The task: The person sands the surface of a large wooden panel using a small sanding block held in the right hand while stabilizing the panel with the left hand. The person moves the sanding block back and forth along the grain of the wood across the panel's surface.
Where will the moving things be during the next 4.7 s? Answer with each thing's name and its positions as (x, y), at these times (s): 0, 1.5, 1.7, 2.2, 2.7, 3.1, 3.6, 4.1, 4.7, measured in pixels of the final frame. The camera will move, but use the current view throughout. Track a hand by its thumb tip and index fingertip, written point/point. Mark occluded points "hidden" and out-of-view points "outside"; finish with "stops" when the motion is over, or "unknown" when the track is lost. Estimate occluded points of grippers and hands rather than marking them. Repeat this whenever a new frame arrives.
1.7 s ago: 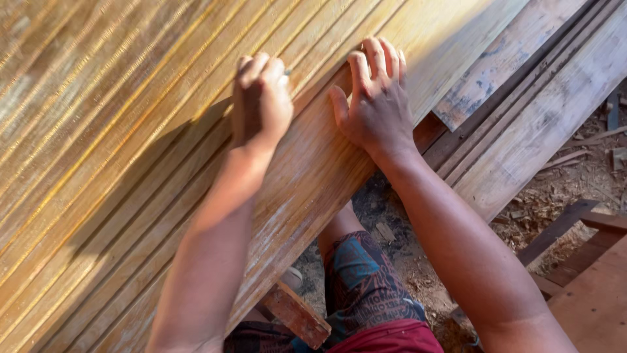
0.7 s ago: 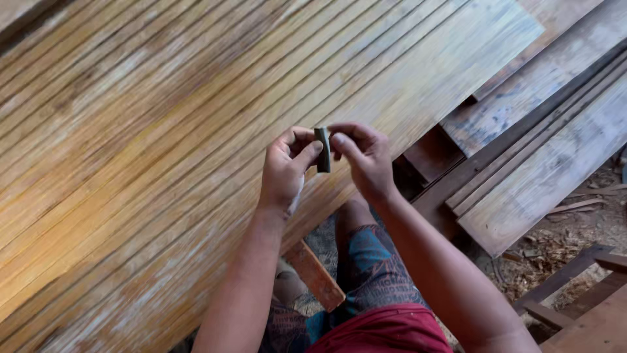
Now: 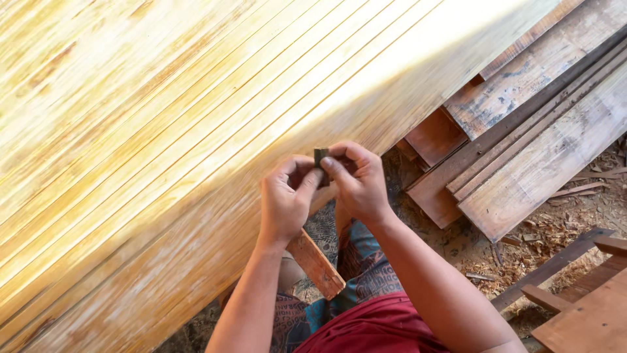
small dark folded sandpaper: (321, 162) (315, 32) (304, 39) (309, 30) (274, 106) (331, 38) (329, 38) (293, 74) (213, 68)
left hand: (316, 164)/(317, 164) (237, 90)/(215, 74) (235, 90)/(215, 72) (236, 91)/(215, 73) (251, 87)/(220, 57) (276, 117)/(245, 77) (275, 116)/(242, 77) (275, 124)/(240, 81) (63, 208)/(31, 189)
right hand: (323, 157)/(324, 152) (315, 24)/(315, 31) (317, 30)/(317, 36) (307, 26)/(307, 32) (290, 107)/(282, 102) (347, 30)/(344, 31) (322, 34)/(322, 39) (306, 65)/(299, 66) (218, 65)/(212, 65)

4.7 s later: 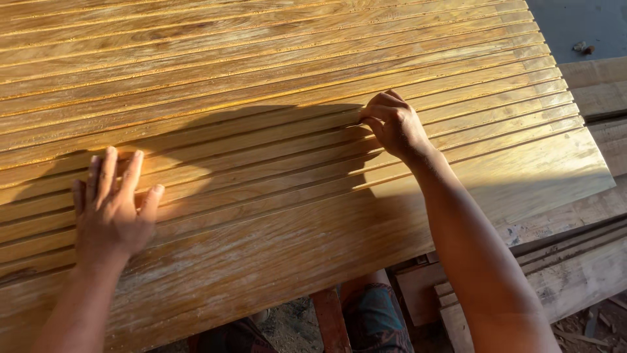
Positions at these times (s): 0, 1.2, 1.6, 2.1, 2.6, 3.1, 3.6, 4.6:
small dark folded sandpaper: (360, 122) (233, 159) (201, 167) (203, 161) (224, 154) (248, 153) (255, 149) hidden
left hand: (161, 182)/(136, 147) (150, 181)/(115, 147) (145, 184)/(116, 149) (153, 185)/(120, 146) (218, 155)/(215, 157) (248, 154)/(246, 157) (255, 148)/(253, 152) (302, 137)/(299, 143)
right hand: (364, 121)/(360, 118) (232, 158)/(232, 154) (199, 167)/(202, 168) (252, 162)/(245, 128) (374, 167)/(392, 146) (371, 170)/(390, 149) (374, 170)/(394, 148) (373, 168)/(389, 149)

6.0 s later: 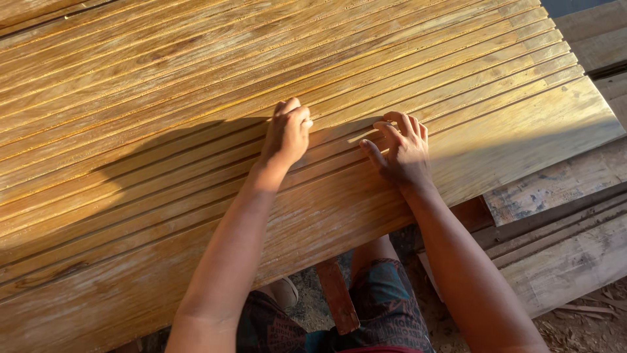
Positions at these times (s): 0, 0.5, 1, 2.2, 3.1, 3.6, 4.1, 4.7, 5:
small dark folded sandpaper: hidden hidden hidden hidden (322, 116) (314, 121) (332, 113) (341, 110) (345, 108)
left hand: (306, 118)/(303, 124) (205, 151)/(203, 155) (190, 157)/(185, 163) (291, 124)/(289, 130) (319, 115)/(315, 119) (309, 120)/(307, 123) (330, 112)/(328, 115) (337, 111)/(334, 116) (338, 108)/(338, 112)
right hand: (365, 143)/(378, 125) (363, 143)/(374, 128) (363, 146)/(373, 132) (358, 145)/(370, 133) (348, 146)/(363, 133) (348, 147)/(363, 136) (350, 148)/(366, 138) stops

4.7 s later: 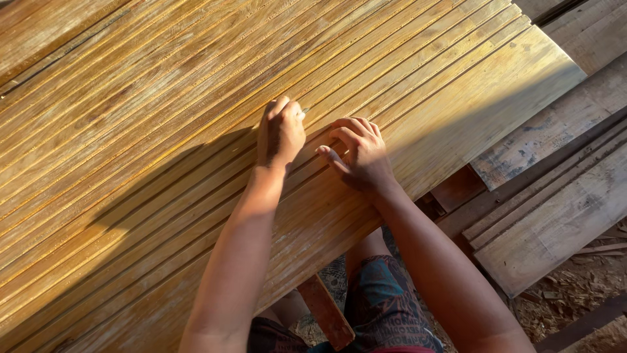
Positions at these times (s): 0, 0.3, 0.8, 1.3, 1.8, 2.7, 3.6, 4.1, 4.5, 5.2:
small dark folded sandpaper: (303, 112) (306, 108) hidden hidden hidden hidden hidden (304, 99) (415, 35) (356, 77)
left hand: (300, 113)/(298, 118) (301, 109)/(301, 113) (318, 96)/(319, 99) (328, 90)/(328, 92) (334, 89)/(336, 93) (348, 77)/(349, 79) (401, 34)/(404, 34) (302, 99)/(301, 102) (405, 36)/(405, 38) (356, 76)/(352, 78)
right hand: (316, 152)/(330, 140) (318, 150)/(331, 136) (327, 149)/(338, 150) (330, 149)/(343, 152) (349, 148)/(359, 153) (365, 138)/(367, 149) (375, 130)/(371, 140) (363, 131)/(365, 146) (369, 129)/(367, 145) (362, 128)/(362, 145)

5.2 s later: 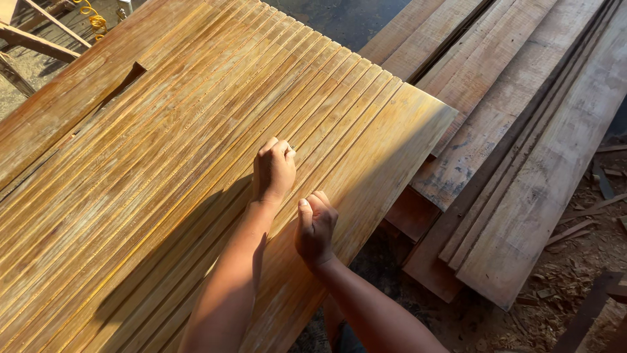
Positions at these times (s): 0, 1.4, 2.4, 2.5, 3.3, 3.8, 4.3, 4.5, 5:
small dark folded sandpaper: (292, 150) hidden hidden hidden hidden (229, 314) (237, 309) (235, 306) (230, 321)
left hand: (291, 149)/(289, 152) (251, 169)/(248, 173) unknown
right hand: (303, 199)/(310, 213) (272, 203)/(281, 215) (216, 340)/(202, 323) unknown

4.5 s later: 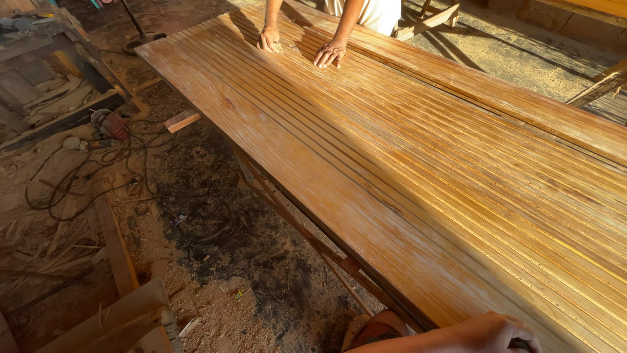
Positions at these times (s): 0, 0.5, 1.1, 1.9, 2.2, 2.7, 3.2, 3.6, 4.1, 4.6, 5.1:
small dark folded sandpaper: (520, 344) (518, 343) (513, 341) (524, 346) (532, 314) (512, 284) (493, 274) (456, 251) (532, 292) (483, 266) (569, 342)
left hand: outside outside (511, 343)/(518, 339) (497, 323)/(506, 311) (430, 247)/(428, 221) (422, 234)/(414, 206) (420, 233)/(411, 206) stops
right hand: outside/(528, 349) outside outside (529, 348)/(532, 348) (532, 312)/(537, 314) (513, 287)/(515, 285) (494, 273)/(495, 274) (463, 255)/(467, 255) (536, 295)/(539, 294) (488, 269)/(494, 276) (580, 344)/(582, 346)

